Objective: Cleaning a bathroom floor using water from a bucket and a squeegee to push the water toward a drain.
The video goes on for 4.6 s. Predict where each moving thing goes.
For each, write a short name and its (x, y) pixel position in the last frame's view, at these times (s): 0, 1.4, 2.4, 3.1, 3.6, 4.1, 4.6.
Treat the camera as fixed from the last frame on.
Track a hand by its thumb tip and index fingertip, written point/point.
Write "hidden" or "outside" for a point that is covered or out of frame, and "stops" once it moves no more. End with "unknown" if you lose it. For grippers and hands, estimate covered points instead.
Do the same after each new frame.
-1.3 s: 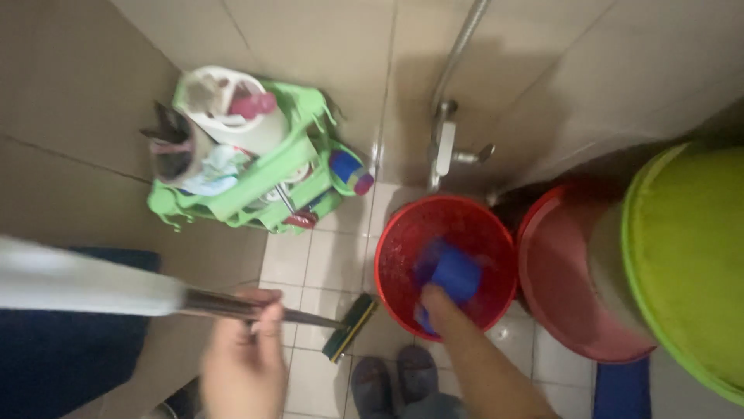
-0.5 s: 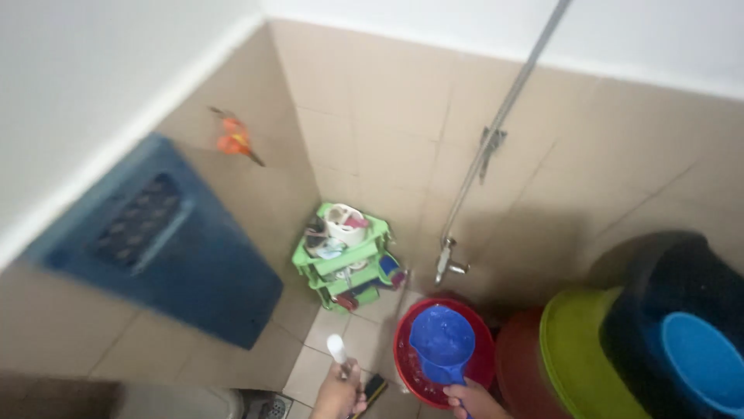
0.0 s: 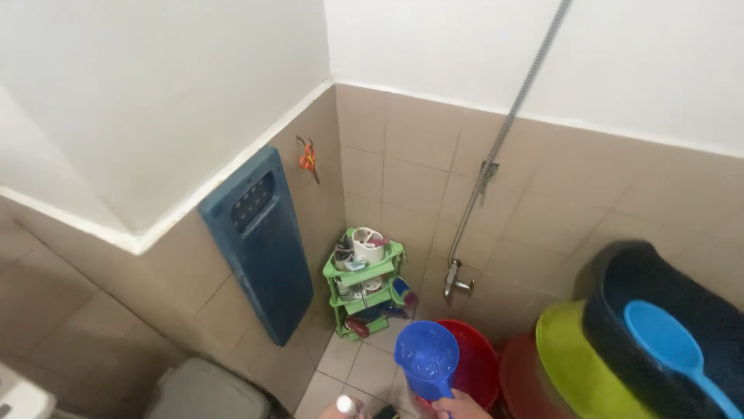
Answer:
dark blue water dipper: (428, 358) outside outside outside outside outside outside
long-handled floor squeegee brush: (353, 411) outside outside outside outside outside outside
left hand: (362, 388)/(366, 391) outside outside outside outside outside outside
right hand: (434, 403)/(428, 392) outside outside outside outside outside outside

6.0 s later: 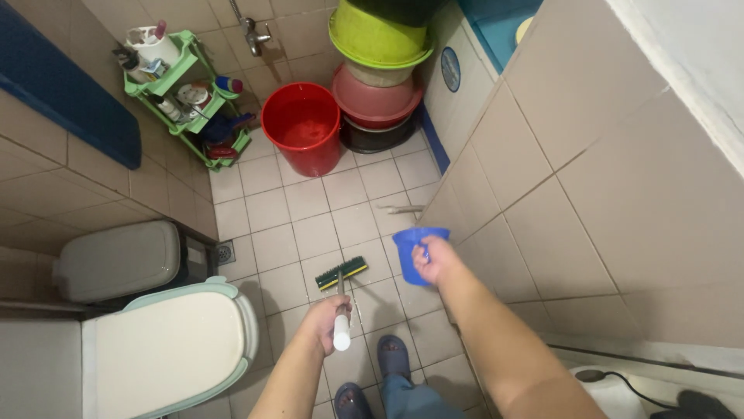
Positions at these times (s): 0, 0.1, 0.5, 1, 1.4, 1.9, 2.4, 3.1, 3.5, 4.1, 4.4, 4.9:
dark blue water dipper: (416, 254) (415, 250) (414, 269) (385, 238) (330, 198) (291, 137) (291, 102) (316, 112) (289, 114) (290, 115) (301, 82) (318, 96)
long-handled floor squeegee brush: (342, 305) (341, 304) (340, 294) (326, 270) (289, 215) (238, 131) (225, 81) (201, 56) (199, 59) (221, 77) (227, 88) (258, 84)
left hand: (348, 297)/(348, 306) (348, 296)/(349, 304) (347, 288)/(347, 297) (331, 261)/(329, 268) (288, 202)/(295, 204) (244, 124)/(245, 129) (229, 75)/(226, 80) (210, 54)/(206, 57) (206, 57)/(203, 59) (227, 72)/(225, 75) (233, 84)/(230, 86) (264, 80)/(259, 81)
right hand: (420, 241)/(419, 245) (424, 235)/(422, 240) (418, 269)/(417, 276) (391, 254)/(388, 259) (341, 210)/(337, 215) (301, 150)/(298, 155) (296, 122)/(301, 118) (323, 133)/(326, 134) (308, 119)/(311, 125) (309, 115)/(310, 120) (311, 86)/(312, 92) (343, 112)/(343, 121)

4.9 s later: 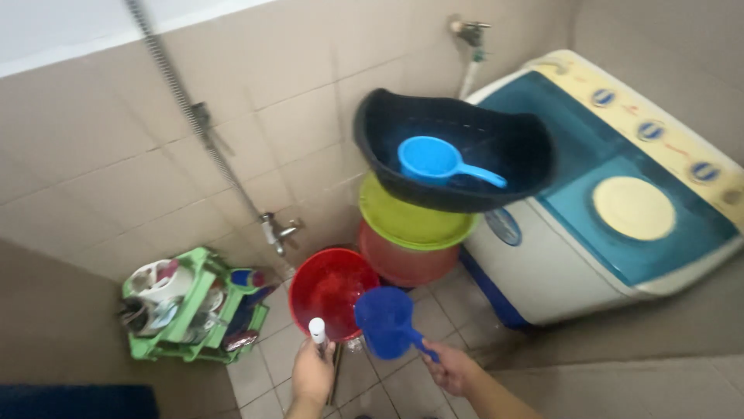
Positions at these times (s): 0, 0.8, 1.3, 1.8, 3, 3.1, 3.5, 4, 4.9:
dark blue water dipper: (387, 322) (504, 331) (499, 379) outside outside outside outside outside outside
long-handled floor squeegee brush: (324, 350) (425, 362) (432, 402) outside outside outside outside outside outside
left hand: (332, 344)/(324, 343) (432, 358)/(425, 356) (442, 399)/(434, 398) outside outside outside outside outside outside
right hand: (426, 342)/(429, 352) (513, 327)/(510, 332) (520, 383)/(521, 394) outside outside outside outside outside outside

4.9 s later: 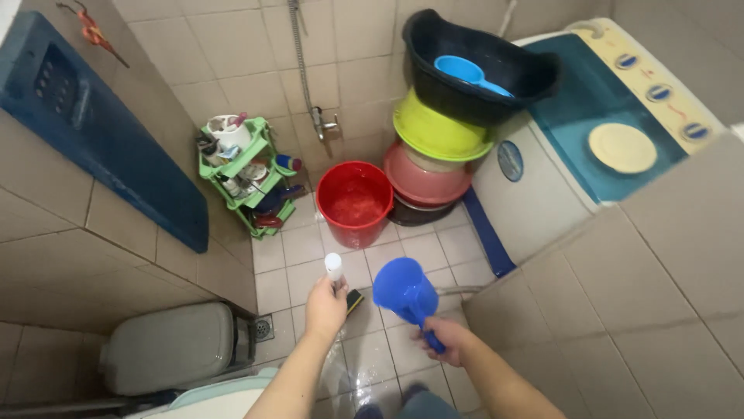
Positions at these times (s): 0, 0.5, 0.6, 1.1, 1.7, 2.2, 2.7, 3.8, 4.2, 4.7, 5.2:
dark blue water dipper: (406, 291) (393, 245) (390, 233) (363, 198) (362, 188) (370, 197) (345, 189) (373, 190) (429, 228) (504, 337) (564, 332)
long-handled floor squeegee brush: (338, 285) (319, 227) (316, 217) (290, 177) (279, 152) (267, 141) (269, 147) (324, 172) (374, 201) (446, 280) (462, 311)
left hand: (345, 287)/(340, 283) (326, 226)/(320, 224) (323, 214)/(318, 214) (293, 174)/(290, 173) (286, 147)/(283, 148) (280, 138)/(276, 140) (280, 144)/(277, 145) (330, 169)/(324, 168) (383, 201)/(377, 199) (456, 280)/(451, 278) (474, 313)/(468, 305)
right hand: (424, 324)/(419, 329) (404, 262)/(409, 263) (398, 248)/(403, 250) (370, 210)/(374, 215) (367, 208)/(372, 203) (374, 219)/(376, 218) (364, 198)/(368, 204) (406, 221)/(410, 224) (460, 275)/(463, 282) (525, 385)/(524, 398) (565, 389)/(558, 395)

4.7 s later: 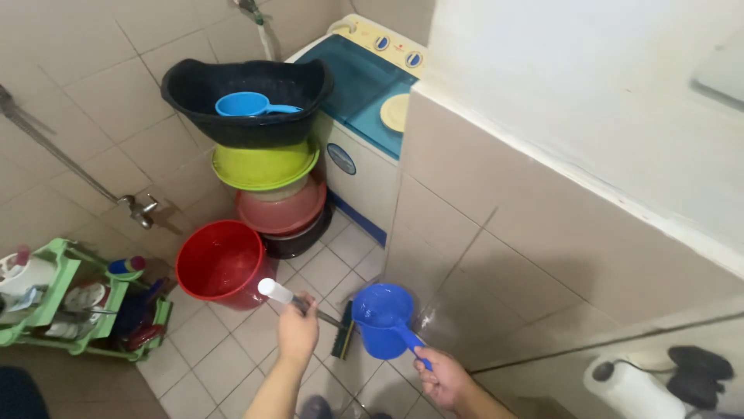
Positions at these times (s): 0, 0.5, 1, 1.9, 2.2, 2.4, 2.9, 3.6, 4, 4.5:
dark blue water dipper: (385, 320) (409, 295) (406, 373) (456, 413) (467, 406) (496, 380) outside outside outside outside
long-handled floor squeegee brush: (305, 307) (328, 326) (330, 343) (374, 352) (382, 362) (394, 363) (399, 366) (406, 369) (379, 363) (366, 362)
left hand: (313, 302)/(309, 302) (338, 322)/(332, 317) (339, 340)/(334, 332) (385, 354)/(380, 346) (394, 366)/(389, 357) (405, 367)/(401, 361) (410, 367)/(405, 360) (418, 370)/(412, 364) (392, 368)/(387, 361) (377, 363)/(373, 355)
right hand: (417, 350)/(421, 361) (428, 340)/(428, 348) (426, 397)/(425, 409) outside outside outside outside outside outside outside

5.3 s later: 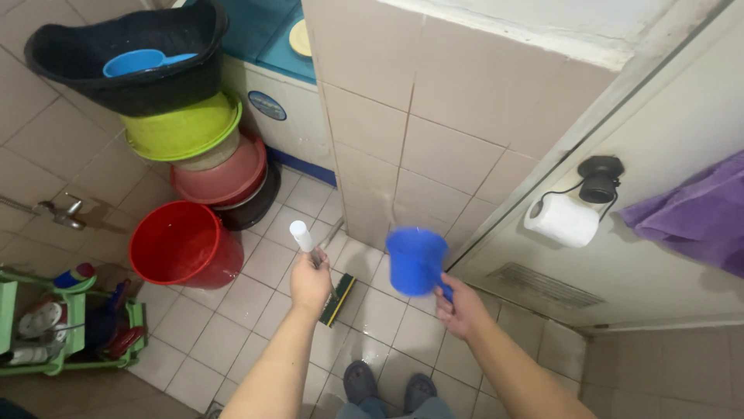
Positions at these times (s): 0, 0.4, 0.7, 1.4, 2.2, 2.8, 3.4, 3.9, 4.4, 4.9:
dark blue water dipper: (417, 261) (432, 312) (420, 271) (354, 250) (247, 225) (182, 235) (164, 221) (164, 225) (201, 245) (148, 247)
long-handled floor squeegee brush: (316, 262) (306, 264) (308, 263) (261, 247) (177, 262) (85, 292) (44, 286) (10, 280) (2, 285) (22, 272)
left hand: (325, 253)/(320, 258) (316, 260)/(312, 260) (318, 258)/(313, 259) (273, 246)/(267, 242) (184, 253)/(176, 256) (91, 281)/(88, 285) (47, 280)/(46, 281) (12, 270)/(14, 274) (9, 275)/(6, 284) (26, 263)/(25, 270)
right hand: (444, 274)/(443, 284) (438, 290)/(436, 298) (432, 271)/(433, 280) (369, 250)/(373, 263) (275, 230)/(277, 237) (207, 251)/(212, 244) (192, 235)/(192, 233) (191, 229)/(187, 224) (207, 262)/(218, 257) (181, 228)/(188, 233)

